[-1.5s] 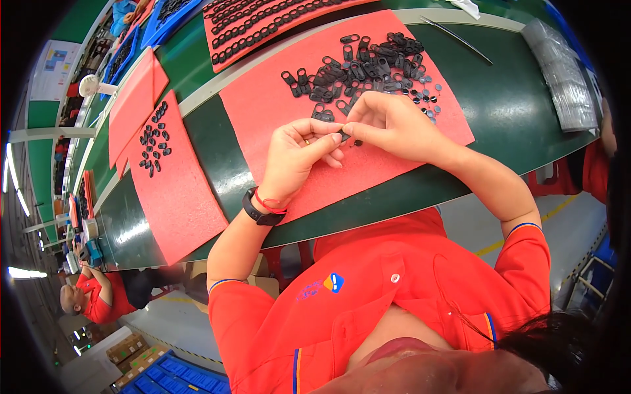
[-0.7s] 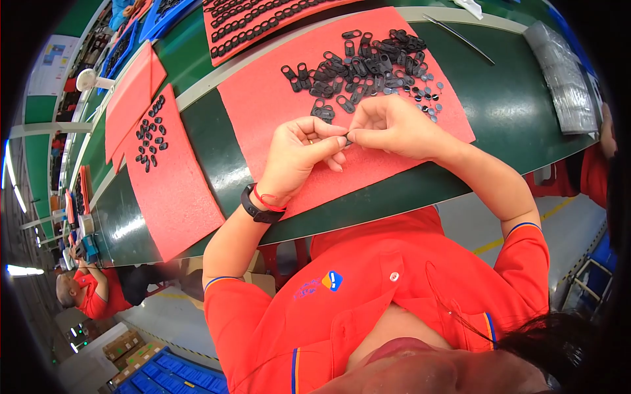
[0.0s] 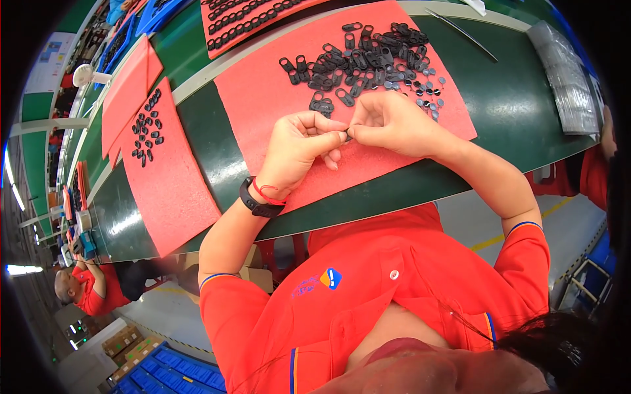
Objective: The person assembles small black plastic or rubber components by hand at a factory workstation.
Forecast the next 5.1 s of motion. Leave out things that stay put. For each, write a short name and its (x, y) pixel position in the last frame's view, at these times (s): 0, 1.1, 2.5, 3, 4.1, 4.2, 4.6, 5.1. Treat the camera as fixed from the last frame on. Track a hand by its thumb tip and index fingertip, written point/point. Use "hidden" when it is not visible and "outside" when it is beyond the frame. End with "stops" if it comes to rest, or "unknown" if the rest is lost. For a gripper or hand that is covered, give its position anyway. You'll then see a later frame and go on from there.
black plastic tab with ring end: (347, 135) (352, 129) (305, 104) hidden hidden hidden hidden hidden
black plastic tab with ring end: hidden hidden hidden hidden (321, 104) (320, 102) (318, 103) (335, 117)
small round dark disc: hidden hidden hidden hidden hidden (355, 130) (354, 135) (348, 119)
left hand: (341, 133)/(342, 129) (347, 128)/(345, 125) (288, 105)/(291, 99) (155, 151)/(154, 149) (318, 109)/(315, 98) (315, 109)/(311, 101) (316, 108)/(312, 95) (332, 120)/(330, 106)
right hand: (354, 133)/(360, 131) (357, 127)/(365, 125) (347, 118)/(350, 118) (353, 124)/(355, 124) (359, 130)/(358, 119) (359, 134)/(357, 123) (363, 137)/(362, 127) (360, 116)/(359, 115)

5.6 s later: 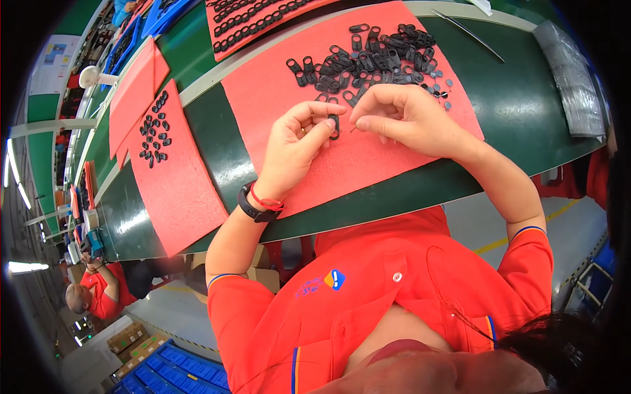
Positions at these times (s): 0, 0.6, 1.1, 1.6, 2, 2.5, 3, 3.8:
black plastic tab with ring end: (334, 125) (343, 121) (346, 123) (348, 120) (349, 122) (349, 123) (348, 127) (349, 129)

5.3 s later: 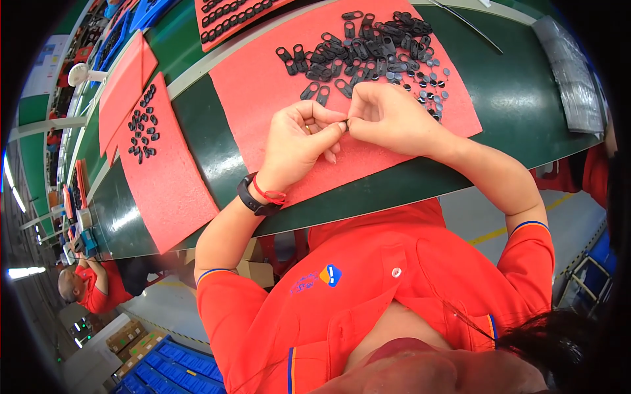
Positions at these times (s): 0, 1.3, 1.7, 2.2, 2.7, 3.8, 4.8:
black plastic tab with ring end: (346, 125) (356, 118) (298, 118) (154, 144) hidden hidden hidden
black plastic tab with ring end: (310, 91) (310, 91) (310, 91) (310, 91) (310, 91) (342, 129) (335, 106)
left hand: (341, 124)/(340, 119) (351, 117)/(348, 116) (283, 113)/(289, 106) (152, 139)/(150, 139) (276, 100)/(268, 92) (336, 128)/(335, 122) (322, 106)/(329, 98)
right hand: (354, 124)/(361, 123) (360, 114)/(368, 112) (350, 113)/(355, 112) (351, 128)/(356, 122) (352, 105)/(356, 101) (369, 114)/(368, 104) (351, 101)/(352, 96)

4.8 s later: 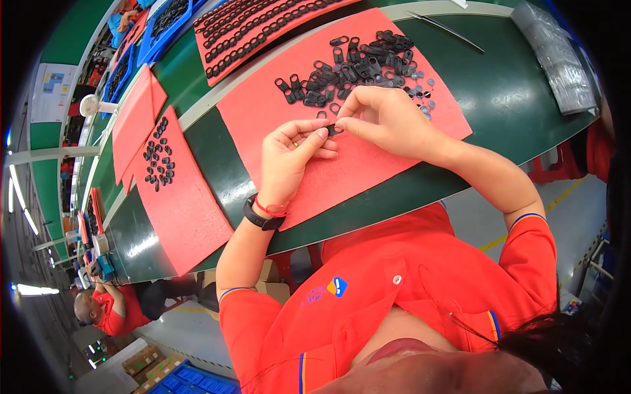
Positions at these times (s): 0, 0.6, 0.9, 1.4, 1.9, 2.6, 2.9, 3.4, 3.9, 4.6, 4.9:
black plastic tab with ring end: (333, 129) (335, 132) (335, 134) (335, 135) (336, 138) (340, 140) (340, 142) (340, 143) (340, 144) (337, 138) (337, 139)
left hand: (322, 130)/(327, 122) (327, 132)/(330, 125) (328, 133)/(330, 127) (327, 135)/(330, 129) (330, 137)/(332, 130) (334, 141)/(337, 133) (335, 140)/(337, 135) (335, 141)/(337, 136) (336, 141)/(338, 138) (331, 138)/(333, 132) (333, 139)/(333, 133)
right hand: (346, 123)/(347, 118) (346, 126)/(354, 123) (347, 128)/(356, 126) (344, 126)/(351, 121) (345, 134)/(349, 130) (346, 138)/(353, 135) (346, 139)/(353, 135) (348, 139)/(355, 136) (348, 141)/(357, 137) (345, 138)/(349, 133) (346, 139)/(349, 133)

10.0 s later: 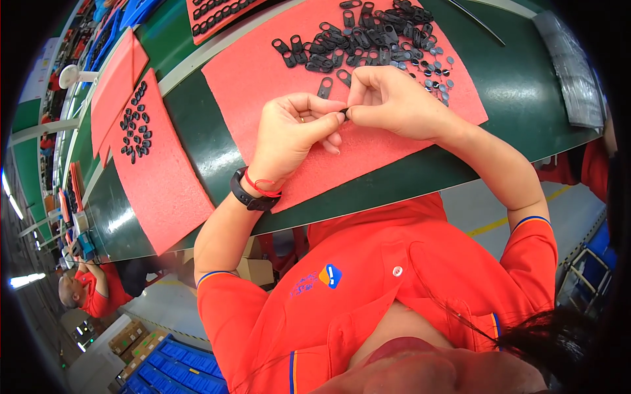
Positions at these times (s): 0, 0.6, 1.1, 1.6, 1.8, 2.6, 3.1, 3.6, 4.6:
black plastic tab with ring end: (344, 113) (346, 113) (347, 115) (345, 113) (345, 113) (345, 110) (344, 105) (269, 102) hidden
left hand: (339, 113)/(342, 108) (338, 111)/(341, 106) (341, 113)/(344, 110) (340, 112)/(342, 107) (337, 111)/(341, 105) (336, 109)/(341, 104) (326, 100)/(339, 95) (253, 105)/(258, 96) (292, 96)/(282, 81)
right hand: (353, 115)/(361, 110) (354, 114)/(362, 110) (355, 115)/(363, 110) (353, 113)/(361, 109) (355, 109)/(360, 106) (354, 107)/(360, 104) (350, 92)/(359, 100) (351, 88)/(364, 97) (396, 91)/(397, 83)

